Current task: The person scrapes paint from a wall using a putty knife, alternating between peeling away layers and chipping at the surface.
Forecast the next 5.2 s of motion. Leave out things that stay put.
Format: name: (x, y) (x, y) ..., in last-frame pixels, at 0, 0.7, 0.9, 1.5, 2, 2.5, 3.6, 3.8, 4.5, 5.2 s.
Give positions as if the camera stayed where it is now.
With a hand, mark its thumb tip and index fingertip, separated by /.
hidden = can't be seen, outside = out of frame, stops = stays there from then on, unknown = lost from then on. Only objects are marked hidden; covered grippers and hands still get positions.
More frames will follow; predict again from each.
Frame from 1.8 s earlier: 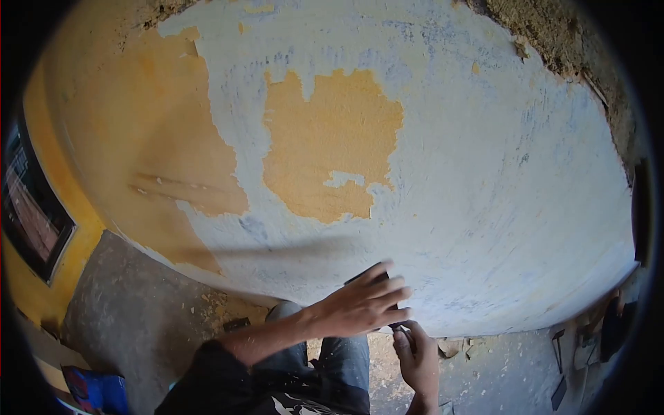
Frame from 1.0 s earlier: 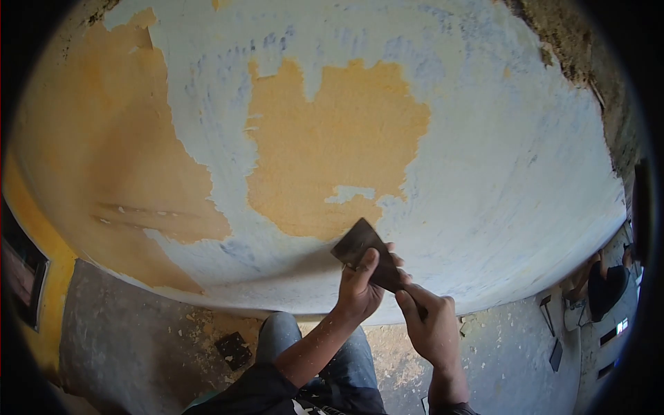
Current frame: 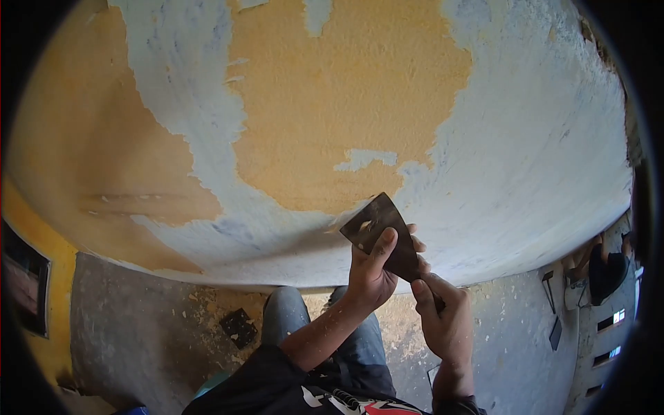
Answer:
metal putty knife with wooden handle: (402, 255) (393, 259) (396, 262) (375, 255) (374, 262) (373, 271) (358, 269) (327, 260) (319, 269) (324, 261)
left hand: (387, 236)/(406, 226) (375, 235)/(394, 228) (375, 234)/(396, 227) (363, 235)/(386, 228) (356, 241)/(378, 234) (355, 246)/(376, 239) (329, 244)/(353, 236) (307, 239)/(331, 230) (317, 238)/(328, 243) (318, 227)/(329, 235)
right hand: (421, 287)/(420, 279) (410, 289)/(409, 283) (411, 292)/(410, 287) (404, 287)/(401, 281) (392, 294)/(392, 287) (388, 297)/(387, 291) (373, 292)/(372, 286) (352, 294)/(353, 282) (328, 302)/(320, 316) (332, 292)/(320, 309)

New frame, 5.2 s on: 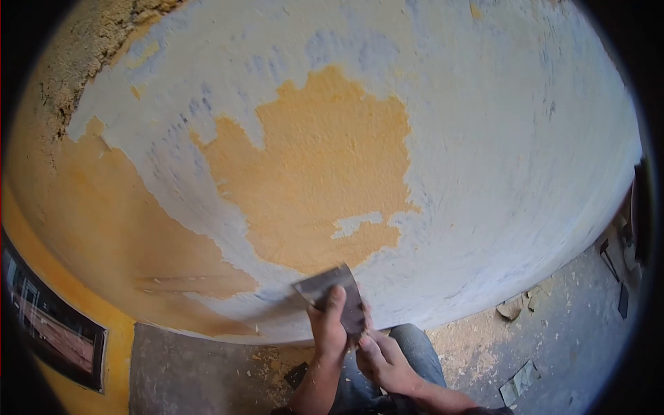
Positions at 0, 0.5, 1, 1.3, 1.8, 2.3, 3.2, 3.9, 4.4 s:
metal putty knife with wooden handle: (351, 312) (356, 322) (317, 319) (310, 317) (317, 321) (320, 322) (304, 310) (315, 323) (315, 324)
left hand: (337, 285)/(353, 288) (344, 292)/(360, 295) (299, 295)/(317, 294) (291, 291)/(312, 291) (301, 293)/(320, 293) (295, 292)/(317, 293) (286, 286)/(308, 286) (292, 289)/(312, 286) (288, 291)/(310, 288)
right hand: (362, 338)/(355, 354) (366, 347)/(362, 360) (334, 349)/(331, 359) (329, 347)/(326, 357) (330, 347)/(326, 358) (330, 348)/(328, 359) (321, 346)/(319, 358) (328, 345)/(326, 357) (328, 350)/(328, 360)

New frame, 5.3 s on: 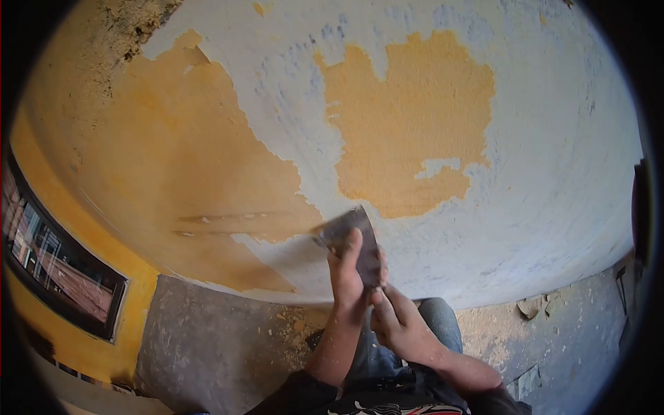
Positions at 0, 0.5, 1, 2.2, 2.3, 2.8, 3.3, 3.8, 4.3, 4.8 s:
metal putty knife with wooden handle: (367, 264) (366, 258) (366, 260) (352, 254) (359, 263) (353, 254) (349, 235) (379, 280) (416, 276) (412, 259)
left hand: (351, 228)/(368, 231) (347, 218)/(368, 224) (348, 223)/(368, 228) (335, 221)/(354, 223) (339, 224)/(358, 225) (338, 217)/(356, 220) (331, 197)/(355, 199) (369, 247)/(386, 251) (409, 245)/(419, 250) (406, 225)/(416, 235)
right hand: (375, 297)/(373, 307) (374, 286)/(367, 296) (373, 295)/(370, 306) (363, 293)/(361, 305) (368, 296)/(363, 306) (365, 291)/(360, 302) (367, 273)/(357, 285) (391, 316)/(385, 321) (432, 310)/(416, 317) (421, 298)/(409, 311)

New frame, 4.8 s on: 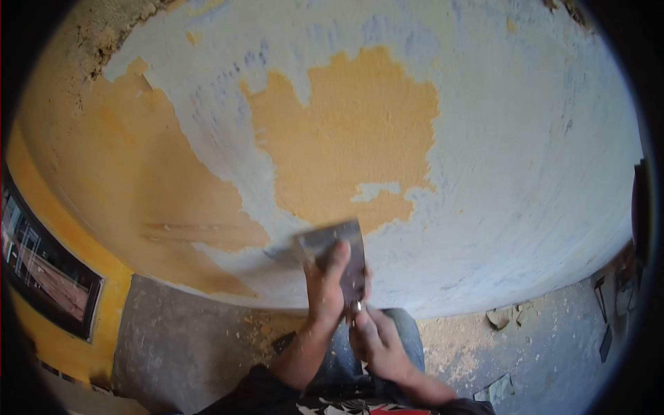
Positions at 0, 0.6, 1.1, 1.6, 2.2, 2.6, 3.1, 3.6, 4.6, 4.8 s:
metal putty knife with wooden handle: (352, 278) (364, 287) (372, 283) (376, 285) (382, 271) (382, 284) (344, 354) (332, 367) (392, 386) (403, 378)
left hand: (344, 246)/(358, 255) (360, 253)/(371, 265) (367, 250)/(379, 258) (372, 250)/(384, 259) (372, 232)/(388, 242) (376, 244)/(392, 255) (335, 328)/(351, 329) (332, 358)/(339, 358) (395, 400)/(392, 379) (402, 384)/(401, 377)
right hand: (361, 317)/(350, 328) (371, 320)/(360, 333) (377, 318)/(367, 331) (381, 320)/(370, 332) (389, 311)/(378, 325) (389, 317)/(379, 331) (422, 370)/(420, 342) outside (427, 359)/(418, 372) (423, 373)/(420, 379)

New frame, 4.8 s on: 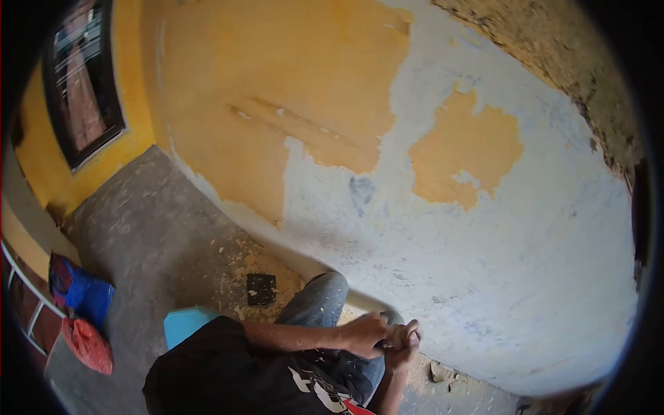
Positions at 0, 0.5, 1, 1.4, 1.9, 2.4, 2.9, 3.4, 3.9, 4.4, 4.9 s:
metal putty knife with wooden handle: (392, 338) (541, 281) (522, 236) (538, 257) (526, 234) (518, 234) (520, 246) (499, 230) (514, 248) (498, 235) (498, 256)
left hand: (380, 349)/(382, 342) (374, 342)/(392, 328) (335, 305)/(334, 292) (471, 273)/(479, 261) (335, 315)/(329, 288) (332, 314)/(327, 287) (335, 313)/(329, 287) (364, 249)/(363, 222) (457, 159)/(469, 137) stops
right hand: (422, 329)/(412, 339) (578, 328)/(563, 332) (571, 287)/(550, 272) (575, 304)/(554, 297) (570, 283)/(544, 285) (558, 280)/(538, 287) (548, 267)/(528, 280) (538, 255)/(519, 273) (542, 278)/(525, 286) (528, 278)/(516, 290) (514, 274)/(503, 284)

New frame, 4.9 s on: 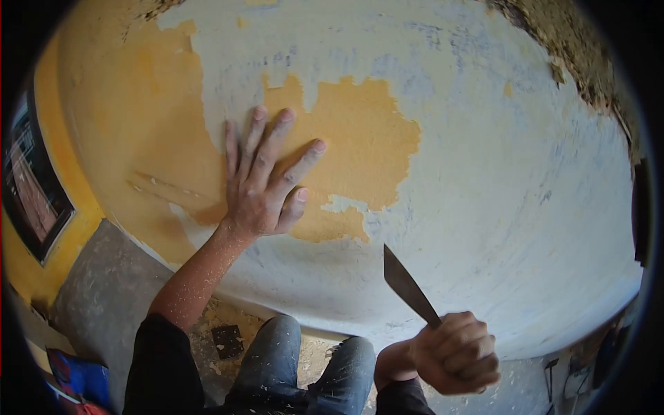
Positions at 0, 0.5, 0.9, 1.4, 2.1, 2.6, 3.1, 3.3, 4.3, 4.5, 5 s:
metal putty knife with wooden handle: (420, 304) (387, 280) (399, 284) (416, 298) (420, 288) (417, 280) (398, 282) (385, 273) (390, 292) (400, 289) (385, 281)
right hand: (449, 328)/(434, 340) (423, 305)/(420, 318) (477, 353)/(443, 348) (460, 335)/(435, 340) (480, 337)/(445, 339) (478, 347)/(454, 348) (475, 349)/(445, 347) (454, 317)/(430, 329) (445, 347)/(424, 352) (456, 353)/(427, 354) (433, 348)/(427, 355)

